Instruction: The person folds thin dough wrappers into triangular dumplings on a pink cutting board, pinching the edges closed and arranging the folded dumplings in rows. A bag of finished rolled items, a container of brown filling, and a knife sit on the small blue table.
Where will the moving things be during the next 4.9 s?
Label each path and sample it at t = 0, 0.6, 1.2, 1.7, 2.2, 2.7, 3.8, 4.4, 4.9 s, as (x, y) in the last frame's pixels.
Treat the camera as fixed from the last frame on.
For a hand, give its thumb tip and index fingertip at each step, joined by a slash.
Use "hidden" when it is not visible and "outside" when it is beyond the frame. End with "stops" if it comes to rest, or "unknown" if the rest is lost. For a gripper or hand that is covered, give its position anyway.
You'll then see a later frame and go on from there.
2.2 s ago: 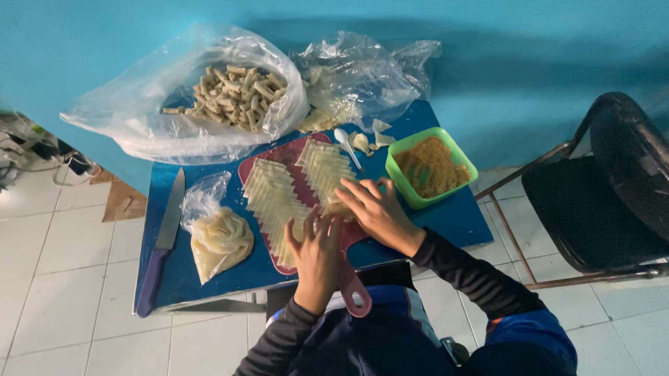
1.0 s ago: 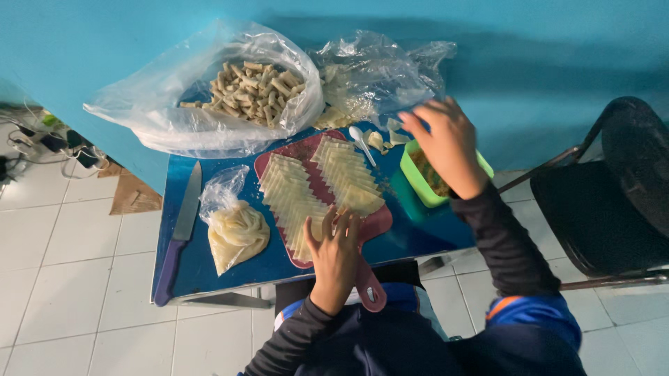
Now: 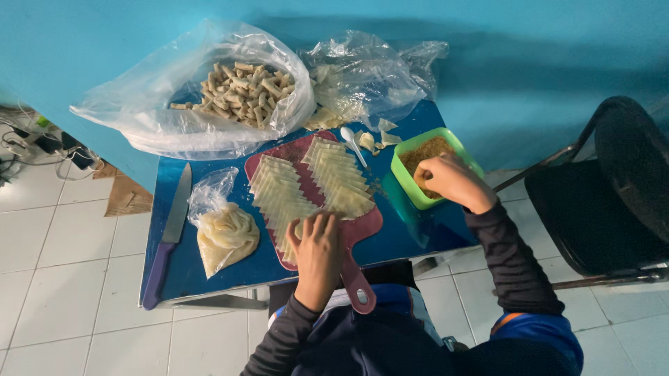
left hand: (338, 230)/(336, 213) (333, 222)/(324, 208) (343, 216)/(317, 210) (339, 212)/(330, 204) (349, 215)/(346, 205) (345, 217)/(346, 206) (338, 224)/(343, 208) (338, 212)/(340, 202) (343, 202)/(339, 199)
right hand: (420, 181)/(419, 179) (343, 208)/(344, 204) (353, 207)/(355, 200) (357, 210)/(358, 205) (364, 206)/(370, 201) (355, 210)/(359, 200) (355, 219)/(351, 209) (355, 222)/(351, 202) (354, 201)/(353, 196)

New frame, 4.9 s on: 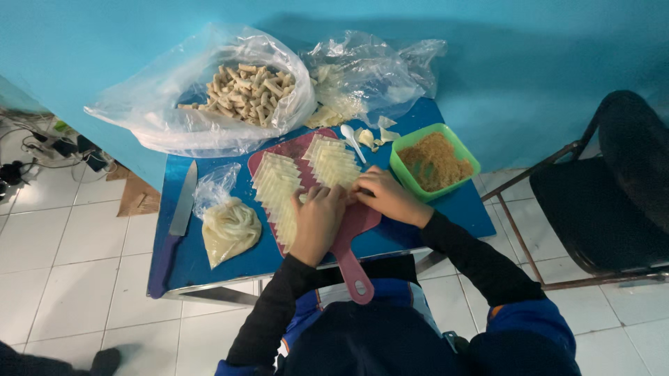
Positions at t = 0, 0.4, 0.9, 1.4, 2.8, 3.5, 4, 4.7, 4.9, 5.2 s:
thin dough wrapper: (349, 194) (351, 196) (350, 197) (348, 196) (340, 184) (352, 182) (344, 202) (300, 95) hidden hidden
left hand: (345, 199)/(340, 196) (340, 199)/(343, 196) (339, 202)/(341, 191) (338, 204)/(339, 191) (345, 227)/(344, 202) (355, 211)/(344, 198) (346, 209)/(340, 202) (319, 225)/(305, 193) (310, 230)/(305, 204) (296, 245)/(292, 235)
right hand: (356, 199)/(355, 193) (363, 204)/(355, 194) (358, 199)/(353, 188) (359, 202)/(353, 191) (351, 186)/(345, 175) (363, 178)/(352, 178) (359, 204)/(347, 199) (350, 115)/(342, 88) (394, 129)/(396, 129) (434, 177)/(434, 170)

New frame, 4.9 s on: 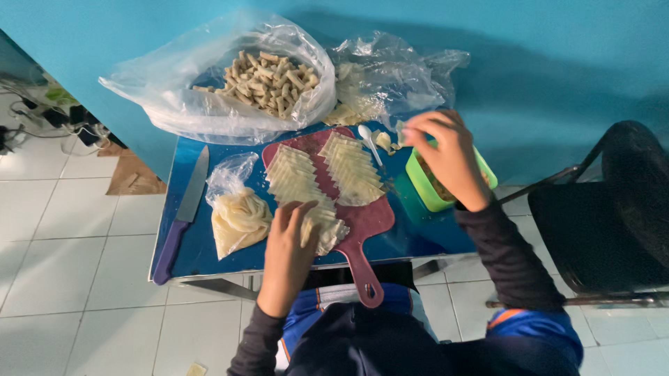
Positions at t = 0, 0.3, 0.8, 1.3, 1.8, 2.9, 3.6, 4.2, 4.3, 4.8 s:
thin dough wrapper: (329, 234) (329, 234) (329, 234) (329, 234) (315, 243) (316, 244) (322, 243) (329, 239) stops
left hand: (317, 228)/(314, 201) (299, 242)/(296, 231) (301, 246)/(291, 244) (310, 249)/(296, 245) (318, 249)/(298, 247) (321, 252)/(295, 250) (312, 248)/(302, 245) (321, 245)/(315, 239) stops
right hand: (411, 135)/(413, 135) (439, 186)/(439, 179) (436, 182)/(433, 184) (427, 163)/(432, 165) (322, 246)/(318, 236) (330, 249)/(321, 239) (331, 239)/(335, 229) (341, 234)/(344, 226) (341, 234)/(344, 227) (331, 244)/(332, 227)

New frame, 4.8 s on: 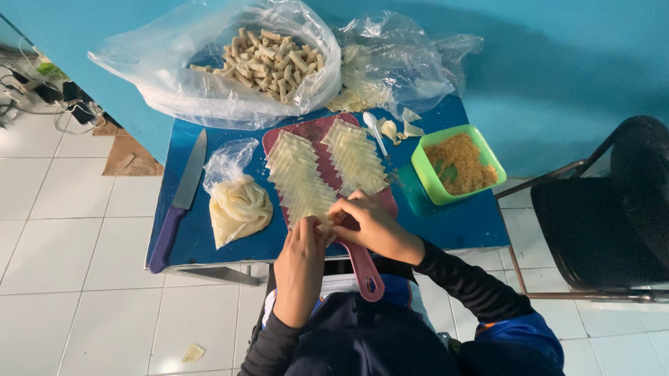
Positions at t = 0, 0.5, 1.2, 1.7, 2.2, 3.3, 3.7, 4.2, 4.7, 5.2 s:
thin dough wrapper: (326, 227) (326, 233) (323, 225) (324, 228) (322, 228) (320, 227) (319, 227) (313, 216) (309, 211) (310, 189)
left hand: (320, 234)/(315, 223) (321, 250)/(318, 228) (318, 235)/(312, 232) (316, 237)/(317, 230) (317, 235)/(313, 226) (312, 226)/(309, 222) (309, 223)/(307, 219) (305, 220)/(302, 208) (303, 224)/(284, 202) (304, 225)/(288, 204)
right hand: (331, 234)/(332, 217) (336, 240)/(328, 231) (331, 237)/(329, 226) (333, 235)/(331, 224) (331, 230)/(326, 221) (324, 220)/(323, 213) (325, 226)/(322, 215) (326, 220)/(320, 209) (324, 216)/(310, 202) (323, 195)/(316, 188)

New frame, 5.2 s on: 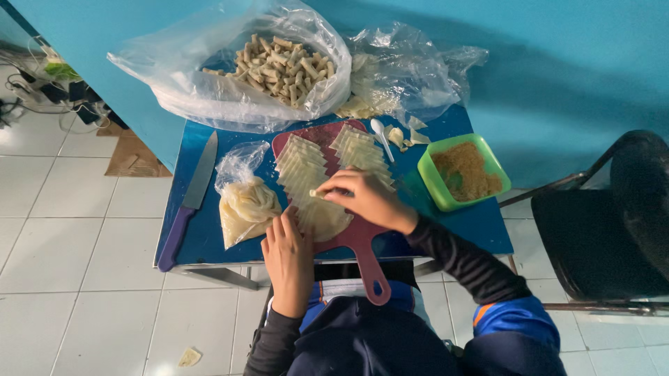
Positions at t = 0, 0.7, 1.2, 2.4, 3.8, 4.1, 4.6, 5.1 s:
thin dough wrapper: (327, 222) (327, 222) (327, 222) (313, 232) (322, 232) (329, 227) stops
left hand: (309, 229)/(293, 207) (306, 232)/(296, 220) (312, 235)/(298, 228) (323, 239)/(299, 235) (309, 237)/(302, 230) (319, 230)/(311, 224) (320, 230)/(315, 221) (321, 230)/(315, 220)
right hand: (328, 199)/(321, 192) (437, 170)/(434, 164) (441, 188)/(435, 180) (322, 232)/(316, 224) (335, 227)/(327, 219) (342, 218)/(349, 214) (342, 217)/(349, 212) (335, 228)/(335, 213)

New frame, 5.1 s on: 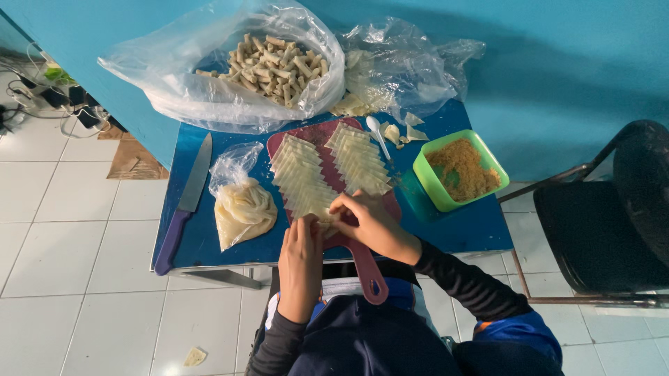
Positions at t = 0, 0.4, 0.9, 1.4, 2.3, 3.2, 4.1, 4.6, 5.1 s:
thin dough wrapper: (327, 221) (323, 220) (323, 225) (321, 223) (321, 222) (321, 223) (316, 215) (311, 211) (332, 196)
left hand: (319, 230)/(314, 219) (317, 230)/(311, 218) (320, 244)/(316, 230) (314, 231)/(311, 225) (317, 235)/(317, 223) (315, 229)/(313, 218) (303, 231)/(303, 205) (301, 233)/(302, 220) (301, 233)/(304, 223)
right hand: (333, 226)/(334, 212) (337, 235)/(329, 226) (335, 241)/(327, 229) (330, 229)/(326, 220) (335, 231)/(327, 218) (334, 223)/(329, 214) (322, 210)/(315, 201) (322, 209)/(309, 197) (335, 185)/(329, 181)

